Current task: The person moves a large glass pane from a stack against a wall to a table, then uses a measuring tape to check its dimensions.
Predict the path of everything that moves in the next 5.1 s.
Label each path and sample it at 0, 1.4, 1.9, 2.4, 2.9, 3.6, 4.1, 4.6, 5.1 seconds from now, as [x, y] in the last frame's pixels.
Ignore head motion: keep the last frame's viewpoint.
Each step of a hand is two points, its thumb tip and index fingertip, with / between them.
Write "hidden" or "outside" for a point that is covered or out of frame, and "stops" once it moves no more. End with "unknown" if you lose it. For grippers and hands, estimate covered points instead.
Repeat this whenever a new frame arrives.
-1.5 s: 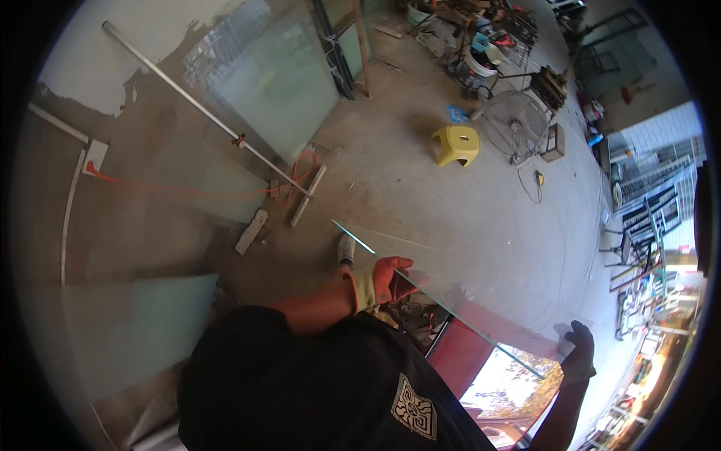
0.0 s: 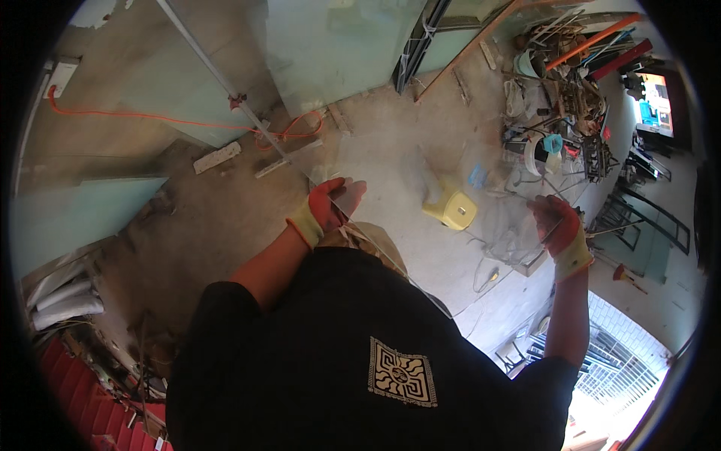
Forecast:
large clear glass pane: [434, 209] [472, 204] [412, 162] [386, 122] [361, 82] [361, 82] [346, 84] [339, 75] [316, 48]
left hand: [341, 179]/[352, 181] [379, 189]/[385, 195] [328, 158]/[341, 162] [293, 140]/[303, 136] [280, 110]/[290, 104] [274, 120]/[291, 111] [273, 119]/[288, 112] [272, 109]/[286, 104] [250, 96]/[264, 99]
right hand: [553, 200]/[543, 200] [566, 177]/[556, 180] [530, 147]/[519, 150] [487, 108]/[477, 115] [455, 60]/[448, 66] [431, 53]/[427, 62] [423, 50]/[417, 62] [421, 42]/[415, 54] outside/[388, 18]

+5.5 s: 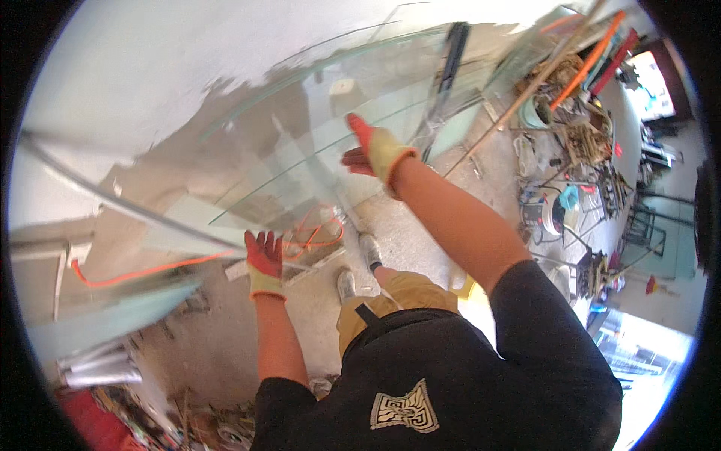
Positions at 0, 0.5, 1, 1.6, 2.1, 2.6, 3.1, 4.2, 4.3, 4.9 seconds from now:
large clear glass pane: [329, 183] [315, 162] [305, 157] [302, 181] stops
left hand: [246, 236]/[247, 232] [295, 303]/[302, 304] [292, 326]/[292, 324] [310, 363]/[314, 360] [297, 335]/[299, 331] [349, 382]/[350, 376] [386, 367]/[386, 363] [306, 431]/[307, 427] [303, 433]/[304, 429] outside
right hand: [352, 116]/[351, 137] [330, 93]/[328, 123] [326, 88]/[322, 115] [423, 245]/[440, 256] [454, 275]/[458, 284] [378, 235]/[390, 238] [369, 246]/[375, 241] [243, 336]/[245, 329] [238, 339]/[240, 332] [217, 356]/[220, 348]

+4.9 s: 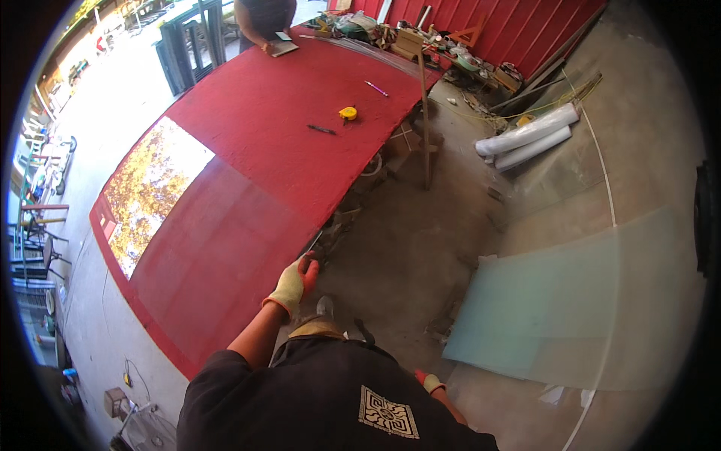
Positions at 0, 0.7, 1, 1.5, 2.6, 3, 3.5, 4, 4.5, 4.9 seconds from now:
yellow tape measure: [348, 114] [348, 114] [348, 114] [348, 114] [348, 114] [348, 114] [348, 114] [348, 114] [344, 116] [379, 140]
left hand: [315, 264]/[313, 254] [311, 170]/[295, 164] [310, 171]/[296, 167] unknown
right hand: [415, 368]/[413, 371] [422, 215]/[425, 214] [372, 124]/[375, 118] [367, 119]/[369, 113] [360, 117]/[365, 114] [359, 115]/[363, 112] [359, 116]/[365, 112] [360, 112]/[363, 107] [343, 128]/[342, 116] [364, 140]/[367, 145]

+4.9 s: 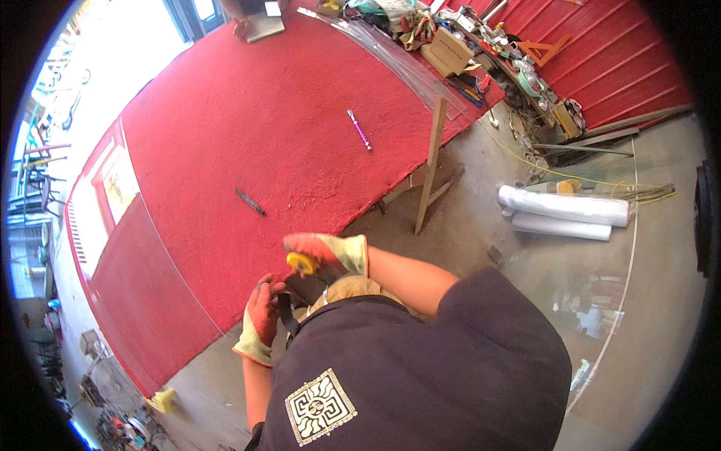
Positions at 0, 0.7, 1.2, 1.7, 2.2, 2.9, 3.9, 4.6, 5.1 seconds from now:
yellow tape measure: [301, 263] [311, 307] [308, 312] [372, 277] [372, 280] [325, 298] [338, 282] [333, 281] [336, 276]
left hand: [266, 284]/[277, 278] [296, 300]/[300, 299] [292, 304]/[291, 295] [165, 337]/[152, 324] [130, 377]/[122, 358] [226, 312]/[239, 307] [171, 340]/[176, 335] [200, 336]/[203, 332] [232, 336]/[216, 330]
right hand: [290, 245]/[291, 255] [294, 307]/[284, 292] [290, 317]/[276, 318] [347, 283]/[354, 283] [344, 283]/[352, 284] [299, 301]/[308, 300] [313, 286]/[319, 284] [310, 287]/[317, 282] [310, 278]/[319, 269]

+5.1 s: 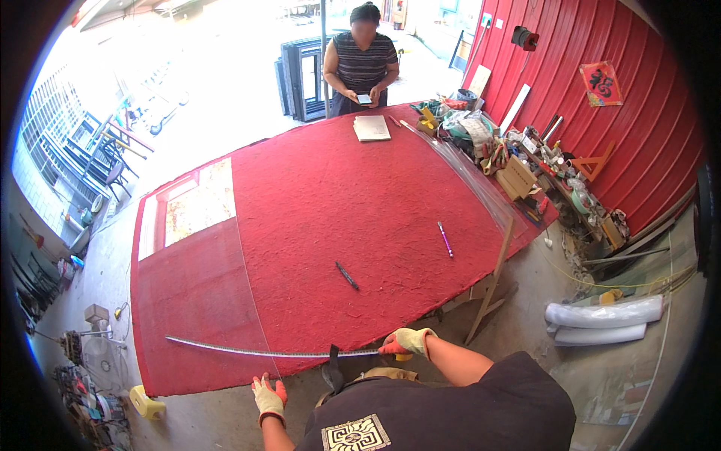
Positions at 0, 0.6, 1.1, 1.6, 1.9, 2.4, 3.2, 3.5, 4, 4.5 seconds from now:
yellow tape measure: [403, 355] [392, 349] [374, 334] [352, 326] [353, 319] [370, 305] [357, 318] stops
left hand: [280, 385]/[264, 376] [281, 383]/[265, 373] [287, 380]/[272, 371] [287, 379]/[273, 370] [284, 378]/[273, 371] [275, 374]/[265, 368] [258, 349]/[243, 338] stops
right hand: [379, 353]/[386, 349] [371, 347]/[374, 345] [350, 332]/[359, 334] [329, 324]/[337, 322] [333, 312]/[341, 309] [351, 295]/[362, 292] [355, 306]/[365, 303] [353, 309]/[363, 305] stops

